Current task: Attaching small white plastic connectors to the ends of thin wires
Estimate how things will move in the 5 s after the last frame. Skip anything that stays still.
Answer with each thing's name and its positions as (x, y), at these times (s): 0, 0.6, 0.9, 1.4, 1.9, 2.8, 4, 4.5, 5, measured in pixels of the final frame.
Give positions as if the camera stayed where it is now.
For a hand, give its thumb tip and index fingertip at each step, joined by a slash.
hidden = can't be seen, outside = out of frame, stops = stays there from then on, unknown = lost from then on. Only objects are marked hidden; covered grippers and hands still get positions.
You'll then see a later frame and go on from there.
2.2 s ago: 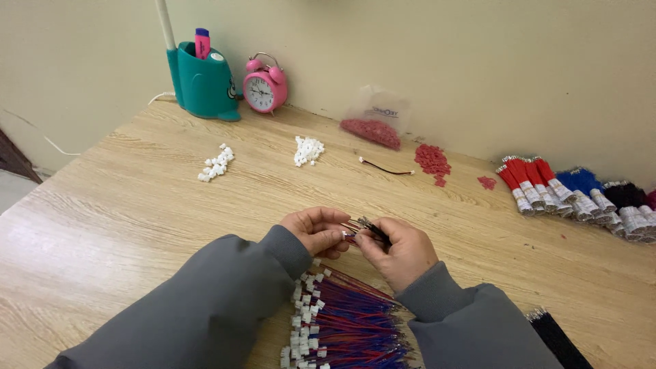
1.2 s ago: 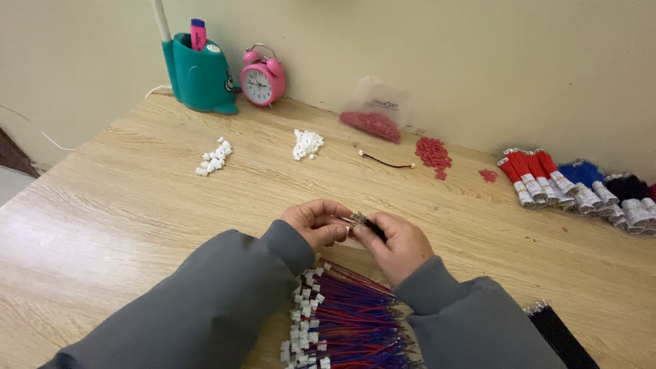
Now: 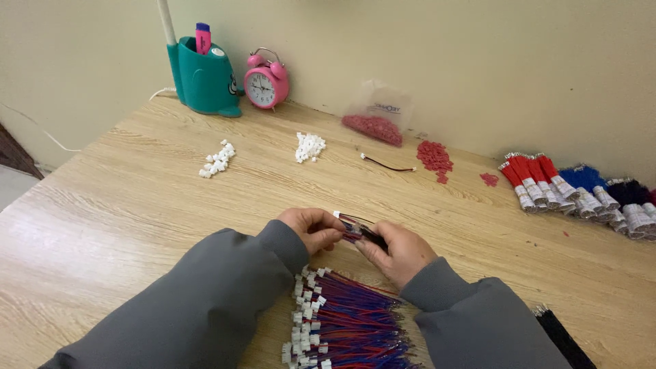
bunch of black wires: (372, 238) (361, 232) (362, 231) (378, 228) (381, 226) (379, 228) (353, 264) (369, 257) (372, 244)
red and blue wires with white connector: (351, 240) (351, 237) (351, 235) (351, 232) (353, 232) (354, 233) (368, 238) (363, 240) hidden
red and blue wires with white connector: hidden hidden hidden hidden hidden hidden hidden (348, 263) (363, 266)
left hand: (340, 235)/(342, 228) (349, 234)/(347, 228) (349, 233)/(348, 227) (343, 229)/(348, 224) (342, 229)/(347, 222) (344, 231)/(348, 223) (339, 234)/(347, 232) (341, 256)/(347, 247) (346, 250)/(348, 239)
right hand: (364, 244)/(369, 241) (360, 240)/(357, 246) (358, 236)/(358, 254) (360, 231)/(364, 234) (363, 235)/(365, 231) (362, 225)/(365, 233) (342, 277)/(343, 261) (354, 269)/(359, 245) (359, 251)/(356, 247)

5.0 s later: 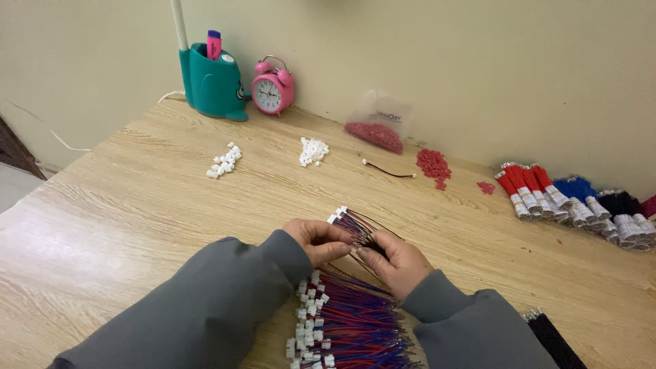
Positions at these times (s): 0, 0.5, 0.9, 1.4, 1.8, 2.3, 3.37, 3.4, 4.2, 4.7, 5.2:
bunch of black wires: (372, 245) (368, 246) (375, 235) (381, 236) (386, 237) (381, 239) (378, 239) (378, 239) (396, 219) (366, 237) (376, 242)
red and blue wires with white connector: (363, 265) (357, 268) (365, 262) (360, 253) (356, 245) (351, 238) (353, 240) (353, 240) (366, 244) (353, 243) hidden
red and blue wires with white connector: hidden hidden hidden hidden hidden hidden hidden hidden (355, 279) (355, 278) (354, 257)
left hand: (346, 250)/(349, 240) (346, 245)/(349, 239) (344, 238)/(345, 238) (345, 237)/(345, 234) (341, 238)/(345, 225) (341, 233)/(341, 222) (340, 238)/(339, 222) (339, 238)/(338, 223) (336, 233)/(337, 223) (329, 266)/(332, 254) (343, 248)/(343, 239)
right hand: (359, 251)/(356, 248) (356, 254)/(354, 253) (364, 234)/(366, 260) (361, 238)/(364, 242) (363, 244)/(366, 240) (360, 240)/(362, 239) (361, 241)/(362, 245) (361, 240)/(362, 245) (386, 219)/(381, 218) (360, 245)/(363, 250) (358, 247)/(360, 248)

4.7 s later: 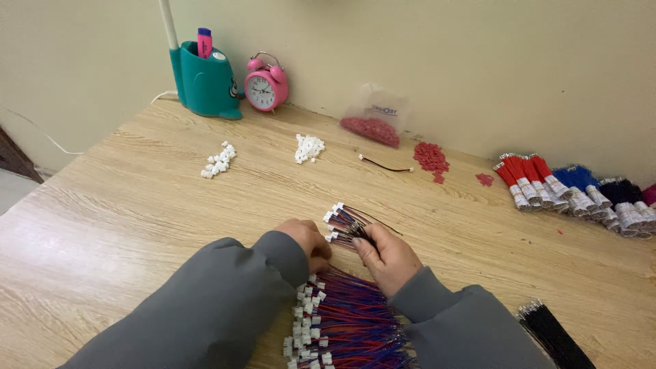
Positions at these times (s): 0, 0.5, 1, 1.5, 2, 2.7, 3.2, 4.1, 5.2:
bunch of black wires: (363, 235) (373, 240) (374, 236) (375, 236) (376, 236) (372, 239) (359, 236) (353, 255) (364, 243)
red and blue wires with white connector: (354, 276) (352, 255) (350, 250) (348, 243) (349, 242) (350, 240) (348, 237) hidden hidden
red and blue wires with white connector: hidden hidden hidden hidden hidden hidden (346, 274) (336, 280) (350, 256)
left hand: (327, 265)/(330, 252) (340, 246)/(340, 237) (339, 234)/(343, 234) (340, 230)/(345, 233) (340, 230)/(342, 233) (346, 233)/(348, 235) (335, 236)/(338, 222) (316, 267)/(324, 262) (335, 240)/(341, 233)
right hand: (357, 243)/(360, 247) (355, 244)/(357, 246) (355, 241)/(355, 240) (357, 242)/(358, 239) (358, 246)/(360, 240) (356, 241)/(352, 236) (352, 243)/(353, 245) (345, 261)/(347, 266) (350, 244)/(347, 243)

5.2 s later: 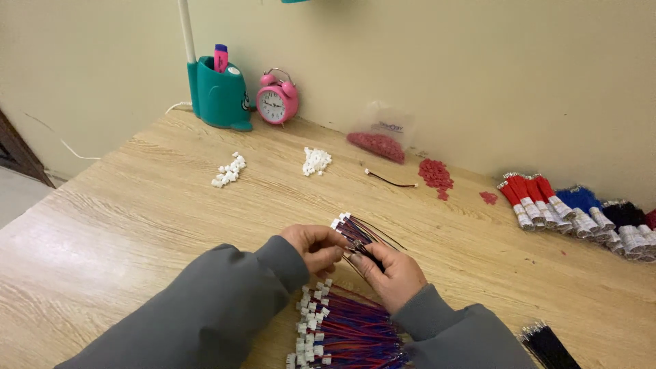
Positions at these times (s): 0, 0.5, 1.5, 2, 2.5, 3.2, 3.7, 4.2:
bunch of black wires: (369, 256) (371, 251) (380, 251) (379, 251) (375, 256) (387, 233) (366, 258) (371, 256)
red and blue wires with white connector: (356, 270) (357, 265) (354, 254) (352, 251) (353, 253) (362, 260) hidden hidden
red and blue wires with white connector: hidden hidden hidden hidden hidden (360, 297) (353, 295) (360, 273)
left hand: (340, 252)/(346, 246) (340, 250)/(347, 243) (342, 249)/(346, 243) (339, 252)/(346, 242) (340, 254)/(347, 245) (339, 264)/(337, 241) (331, 281)/(334, 273) (341, 253)/(346, 248)
right hand: (356, 258)/(352, 256) (357, 255)/(357, 256) (361, 253)/(361, 249) (361, 253)/(361, 250) (357, 254)/(356, 255) (378, 236)/(372, 239) (355, 263)/(355, 262) (357, 259)/(353, 254)

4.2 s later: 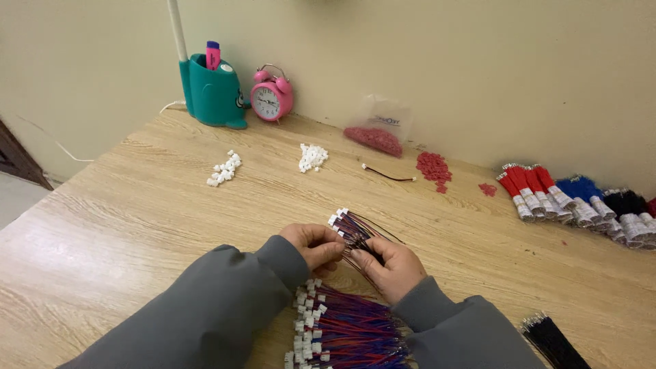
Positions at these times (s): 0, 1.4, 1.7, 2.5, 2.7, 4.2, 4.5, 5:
bunch of black wires: (369, 251) (374, 243) (374, 247) (377, 232) (354, 275) (359, 248) (369, 249) (374, 246)
red and blue wires with white connector: (359, 269) (352, 249) (351, 249) (362, 246) (367, 247) hidden hidden hidden
red and blue wires with white connector: hidden hidden hidden hidden hidden (354, 269) (353, 261) (349, 248)
left hand: (339, 249)/(344, 244) (336, 243)/(343, 233) (338, 244)/(344, 236) (332, 240)/(335, 231) (335, 244)/(339, 228) (339, 247)/(342, 246) (340, 241)/(342, 244) (334, 244)/(344, 234)
right hand: (355, 254)/(351, 249) (359, 247)/(357, 237) (359, 246)/(354, 236) (370, 235)/(368, 237) (340, 285)/(350, 278) (352, 256)/(348, 260) (353, 253)/(354, 257) (355, 252)/(360, 252)

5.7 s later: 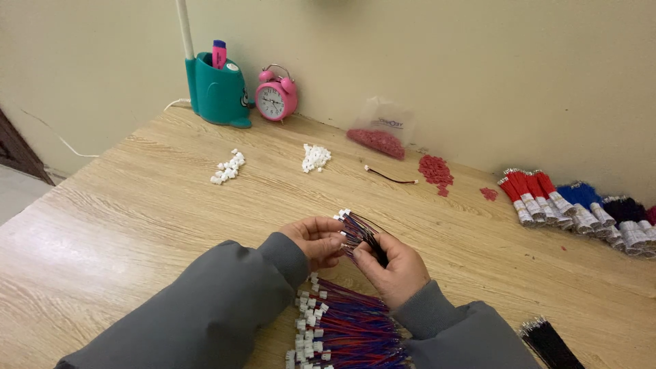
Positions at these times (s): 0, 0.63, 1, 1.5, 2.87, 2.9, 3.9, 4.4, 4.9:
bunch of black wires: (376, 249) (378, 250) (372, 250) (367, 238) (363, 265) (362, 263) (357, 249) (366, 241) (377, 248)
red and blue wires with white connector: (351, 253) (351, 250) (352, 251) (357, 248) (364, 246) (364, 246) hidden hidden hidden
red and blue wires with white connector: hidden hidden hidden hidden (349, 284) (349, 283) (357, 283) (363, 280) (363, 276)
left hand: (337, 243)/(340, 229) (335, 245)/(339, 229) (339, 248)/(342, 233) (331, 237)/(332, 226) (335, 261)/(340, 259) (333, 261)/(339, 259) (343, 254)/(347, 245) (341, 247)/(346, 245) (333, 247)/(342, 235)
right hand: (357, 253)/(360, 256) (359, 251)/(360, 251) (355, 255)/(356, 248) (368, 244)/(361, 239) (351, 275)/(357, 262) (352, 273)/(356, 256) (356, 259)/(354, 261) (358, 249)/(360, 262) (360, 250)/(367, 259)

